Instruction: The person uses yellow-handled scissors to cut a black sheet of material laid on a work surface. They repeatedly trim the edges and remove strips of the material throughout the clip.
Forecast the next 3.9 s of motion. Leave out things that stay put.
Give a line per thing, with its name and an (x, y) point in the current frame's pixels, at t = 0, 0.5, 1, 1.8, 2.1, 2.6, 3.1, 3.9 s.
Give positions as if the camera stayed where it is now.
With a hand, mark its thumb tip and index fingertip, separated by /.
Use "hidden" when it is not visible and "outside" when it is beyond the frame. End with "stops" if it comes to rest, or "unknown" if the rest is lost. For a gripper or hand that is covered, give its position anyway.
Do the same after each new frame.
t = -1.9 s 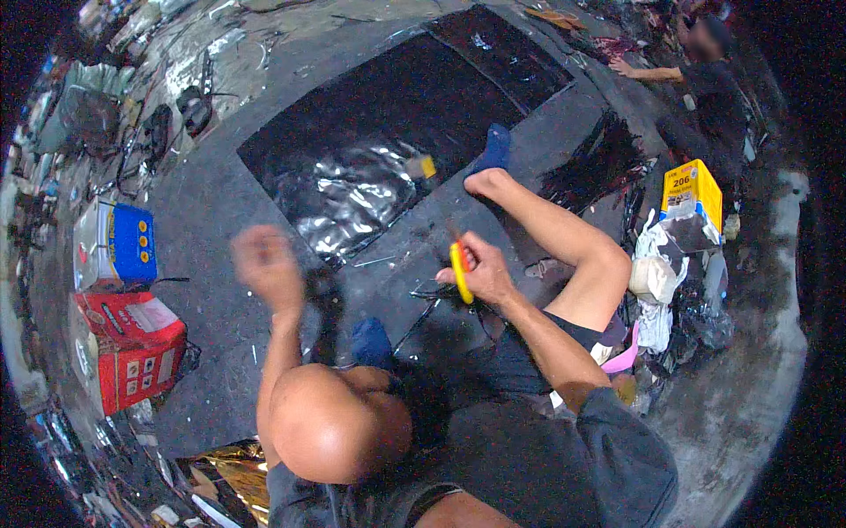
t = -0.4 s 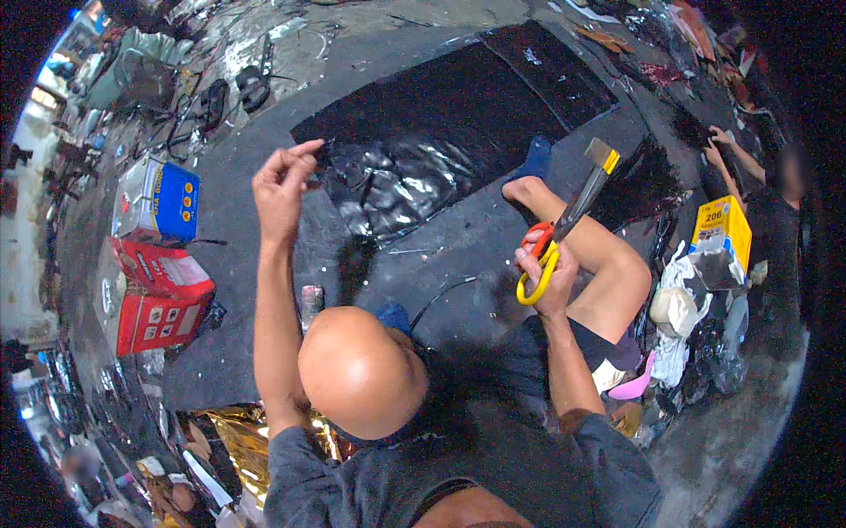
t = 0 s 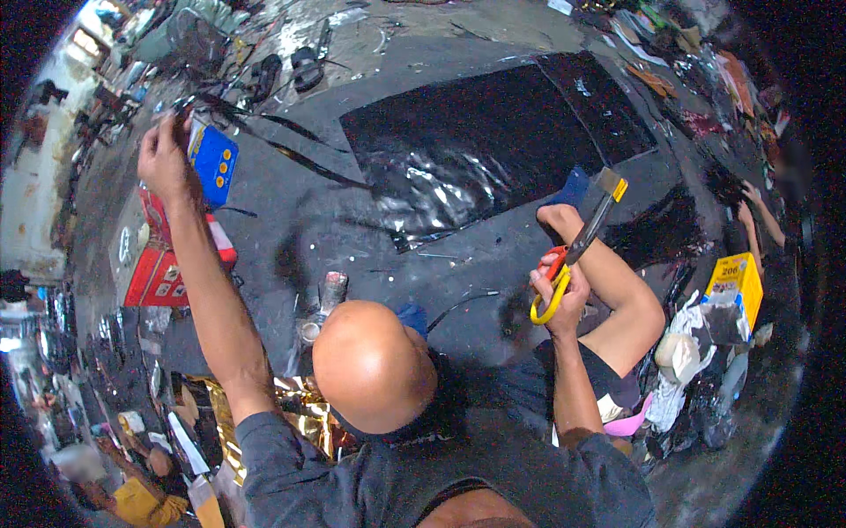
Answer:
yellow and orange scissors: (575, 251) (566, 238) (543, 239) (520, 225) (480, 253) (455, 257) (429, 152) (523, 236)
bunch of long black strips: (278, 143) (291, 183) (291, 183) (291, 183) (291, 183) (290, 184) (372, 158) (394, 187)
short thin black offcut: (460, 301) (460, 301) (467, 312) (477, 327) hidden hidden hidden hidden
left hand: (169, 115)/(174, 119) (451, 319)/(448, 306) (440, 287)/(443, 288) (452, 298)/(454, 291) (366, 213)/(364, 194) (305, 185)/(303, 189) (344, 123)/(343, 128) (284, 106)/(285, 108)
right hand: (535, 274)/(548, 262) (529, 269)/(539, 255) (515, 269)/(521, 259) (500, 259)/(503, 248) (472, 283)/(472, 279) (448, 283)/(451, 281) (394, 207)/(411, 189) (495, 284)/(511, 270)

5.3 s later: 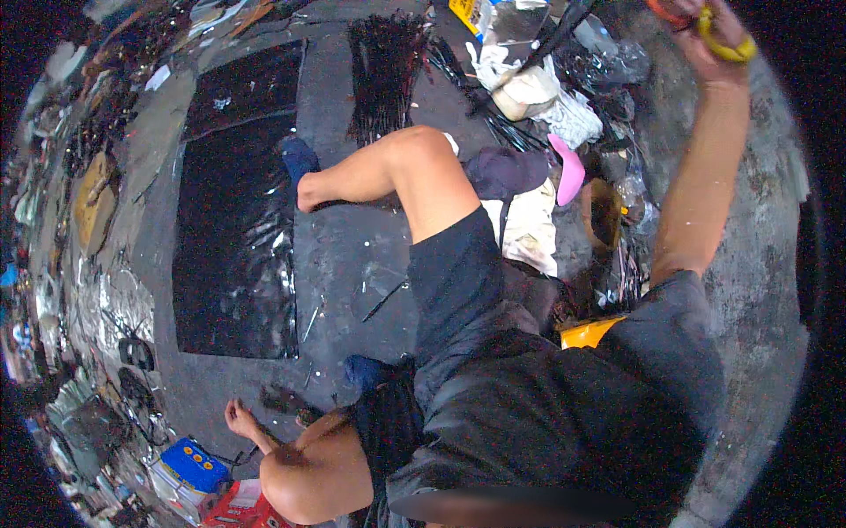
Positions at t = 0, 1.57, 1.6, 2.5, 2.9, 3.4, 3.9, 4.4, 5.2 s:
yellow and orange scissors: (687, 16) (227, 241) (233, 255) (339, 351) (325, 357) (323, 349) (319, 352) (311, 351) (301, 354)
large glossy black sheet: (238, 231) (238, 231) (238, 231) (235, 248) (233, 250) (231, 250) (230, 255) stops
left hand: (236, 404)/(233, 404) (294, 367)/(290, 370) (297, 361)/(292, 366) (283, 354)/(285, 355) (281, 355)/(282, 357) (282, 354)/(286, 356) (297, 351)/(304, 355) (295, 352)/(302, 355) (283, 351)/(289, 352)
right hand: outside (255, 270)/(255, 261) (261, 283)/(265, 277) (337, 349)/(371, 355) (323, 353)/(359, 363) (328, 351)/(351, 356) (318, 352)/(348, 355) (310, 352)/(342, 353) (301, 358)/(334, 354)

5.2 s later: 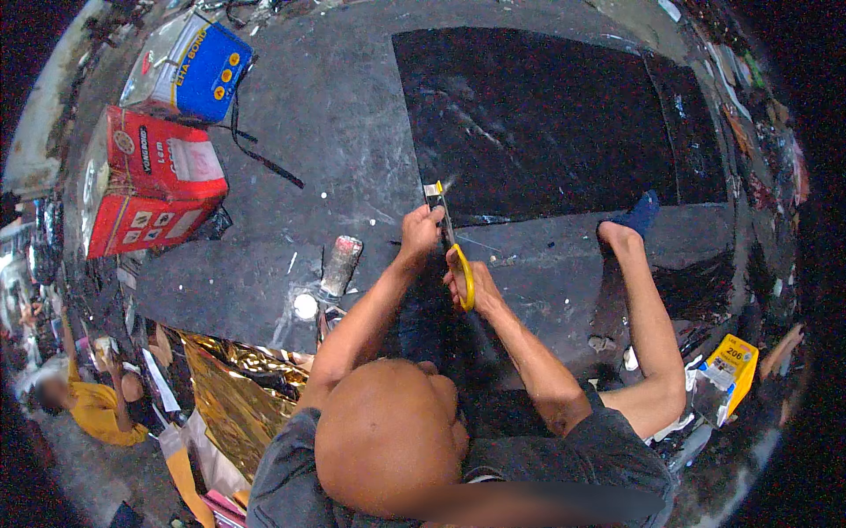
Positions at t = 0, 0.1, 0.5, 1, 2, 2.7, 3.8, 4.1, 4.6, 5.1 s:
yellow and orange scissors: (452, 244) (451, 242) (445, 214) (433, 158) (408, 55) (489, 163) (441, 272) (444, 266) (441, 264) (438, 253)
large glossy black sheet: (545, 124) (544, 123) (543, 123) (541, 116) (550, 118) (550, 118) (526, 126) stops
long black strip: hidden hidden hidden (420, 161) (409, 136) (389, 142) stops
left hand: (442, 208)/(444, 218) (441, 206)/(444, 217) (442, 207)/(444, 219) (439, 204)/(434, 220) (416, 226)/(419, 238) (445, 204)/(419, 194) (422, 188)/(417, 199) (423, 190)/(416, 202) (426, 218)/(419, 228) (425, 215)/(422, 227)
right hand: (455, 254)/(452, 283) (454, 253)/(452, 282) (447, 216)/(447, 252) (431, 153)/(441, 188) (401, 47)/(411, 81) (501, 162)/(472, 200) (453, 275)/(435, 307) (449, 270)/(440, 303) (442, 274)/(442, 300) (437, 267)/(437, 289)

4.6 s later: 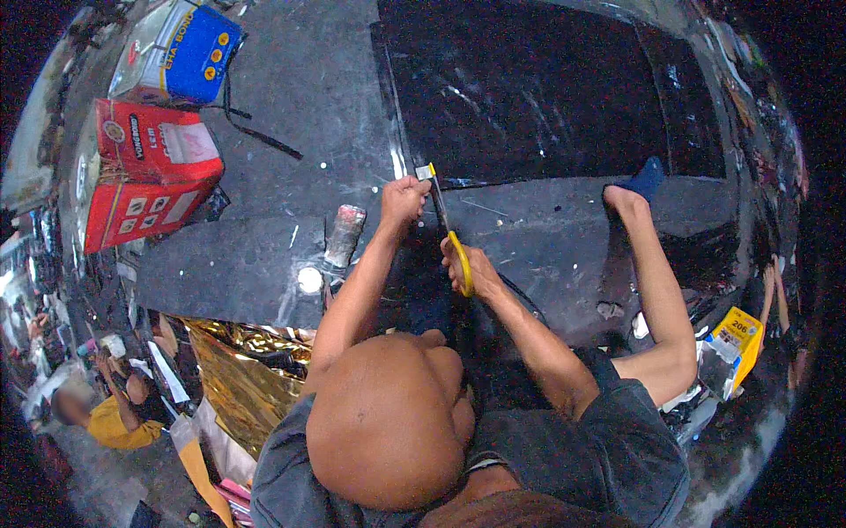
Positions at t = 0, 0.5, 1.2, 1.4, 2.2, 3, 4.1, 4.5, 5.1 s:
yellow and orange scissors: (447, 230) (443, 218) (440, 205) (432, 183) (401, 51) (396, 10) (460, 238) (464, 235) (461, 229)
large glossy black sheet: (529, 88) (526, 89) (524, 90) (525, 89) (521, 79) (544, 79) (533, 95) stops
left hand: (428, 184)/(422, 194) (428, 181)/(425, 194) (430, 174)/(426, 188) (428, 172)/(426, 185) (424, 175)/(408, 195) (406, 202)/(390, 198) (431, 161)/(431, 166) (430, 160)/(431, 162) (445, 184)/(438, 193)
right hand: (448, 239)/(448, 266) (443, 232)/(443, 256) (441, 209)/(443, 245) (434, 183)/(437, 222) (398, 39)/(403, 62) (398, 7)/(406, 41) (473, 241)/(455, 273) (478, 235)/(464, 270) (467, 234)/(460, 264)

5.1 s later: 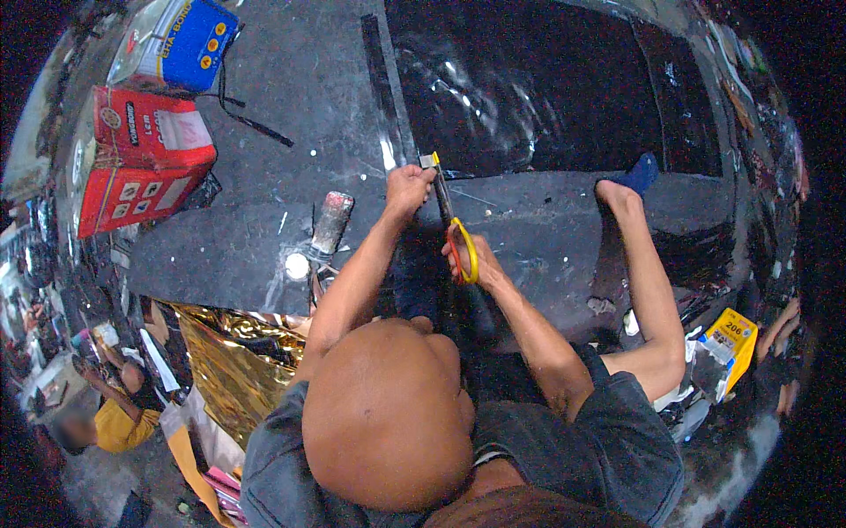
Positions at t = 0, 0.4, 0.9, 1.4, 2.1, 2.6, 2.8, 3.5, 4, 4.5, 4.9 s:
yellow and orange scissors: (449, 218) (445, 203) (443, 202) (438, 183) (413, 60) (399, 17) (397, 9) (420, 30) (525, 179) (491, 192) (467, 230)
large glossy black sheet: (529, 84) (529, 84) (526, 84) (527, 84) (532, 75) (544, 76) (544, 76) (544, 76) (536, 86) stops
long black strip: hidden hidden hidden hidden (404, 89) (398, 83) (399, 90) (403, 87) (390, 99) stops
left hand: (435, 173)/(428, 182) (434, 171)/(428, 181) (430, 162)/(424, 178) (432, 160)/(429, 177) (430, 159)/(418, 178) (422, 170)/(413, 192) (417, 177)/(408, 199) (423, 177)/(409, 159) (444, 154)/(424, 144) (444, 142)/(418, 139) (421, 141)/(414, 150)
right hand: (454, 222)/(448, 253) (454, 209)/(443, 242) (443, 215)/(439, 236) (441, 185)/(442, 224) (412, 52)/(417, 86) (395, 3)/(401, 35) (391, 2)/(397, 34) (429, 29)/(421, 69) (547, 182)/(510, 210) (508, 197)/(477, 229) (478, 233)/(461, 268)

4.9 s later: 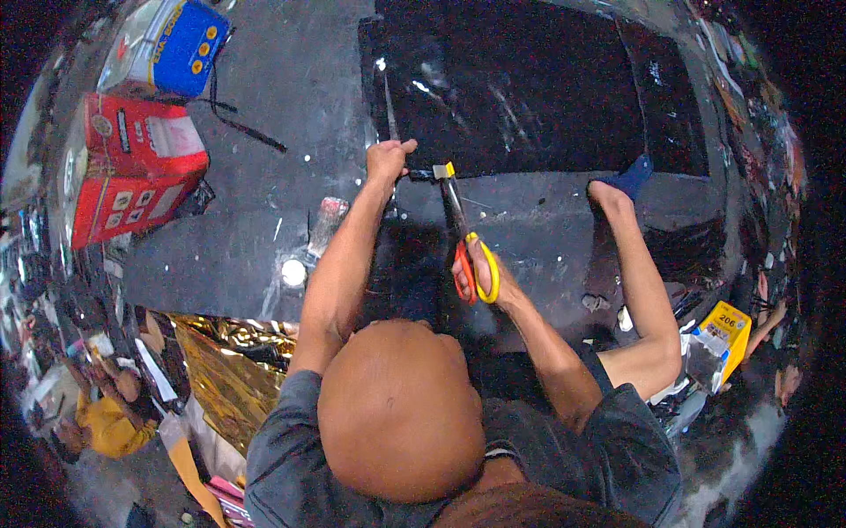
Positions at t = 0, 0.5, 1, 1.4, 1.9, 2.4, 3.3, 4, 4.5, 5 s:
yellow and orange scissors: (463, 232) (434, 233) (437, 229) (435, 224) (433, 225) (436, 227) (431, 213) (427, 196) (417, 156) (398, 60)
large glossy black sheet: (522, 86) (515, 87) (517, 86) (518, 86) (516, 86) (515, 87) (514, 91) (512, 89) (507, 87) (509, 73)
left hand: (414, 144)/(407, 153) (415, 148)/(409, 159) (421, 167)/(411, 180) (420, 175)/(414, 186) (415, 168)/(412, 177) (409, 155)/(409, 163) (421, 176)/(415, 184) (420, 165)/(413, 178) (419, 164)/(415, 176) (417, 163)/(401, 180)
right hand: (474, 235)/(457, 270) (448, 233)/(430, 272) (442, 232)/(434, 265) (441, 227)/(433, 262) (443, 228)/(432, 262) (448, 227)/(433, 262) (433, 243)/(426, 240) (429, 208)/(428, 236) (419, 154)/(421, 194) (394, 47)/(398, 66)

